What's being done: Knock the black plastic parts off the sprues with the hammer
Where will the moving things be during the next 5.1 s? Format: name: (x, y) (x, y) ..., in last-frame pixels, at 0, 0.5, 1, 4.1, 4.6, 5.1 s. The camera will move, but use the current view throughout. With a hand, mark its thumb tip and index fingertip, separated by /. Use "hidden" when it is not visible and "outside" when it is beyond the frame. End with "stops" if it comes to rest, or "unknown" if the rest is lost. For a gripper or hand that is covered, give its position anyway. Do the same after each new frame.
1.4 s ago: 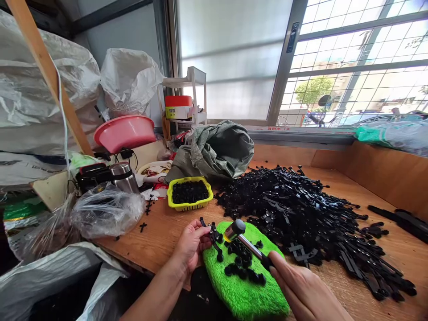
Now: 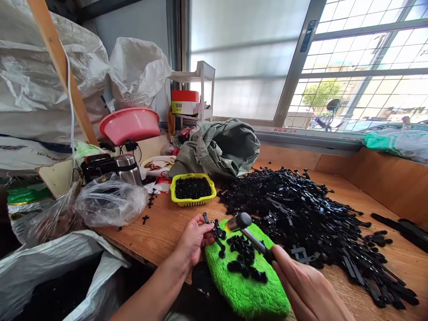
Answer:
hammer with yellow and black head: (253, 238) (242, 253) (255, 242) hidden hidden (266, 247)
black plastic sprue with parts: (216, 233) (216, 234) (216, 233) (221, 240) stops
left hand: (216, 225)/(208, 223) (215, 224)/(208, 224) (216, 224)/(209, 224) (223, 234)/(229, 237) (221, 234)/(228, 237) (219, 233)/(228, 235)
right hand: (275, 268)/(264, 262) (269, 270)/(260, 271) (286, 279)/(270, 265) unknown

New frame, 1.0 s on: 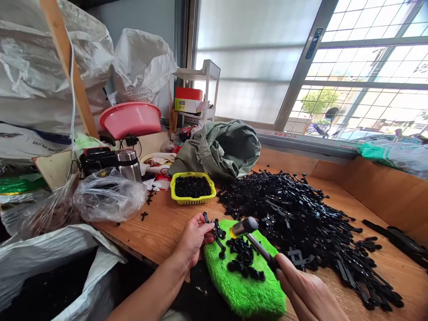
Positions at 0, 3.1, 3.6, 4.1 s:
hammer with yellow and black head: (256, 243) hidden hidden (265, 248)
left hand: (216, 223)/(209, 223) (223, 234)/(229, 236) (221, 233)/(227, 236) (218, 232)/(227, 235)

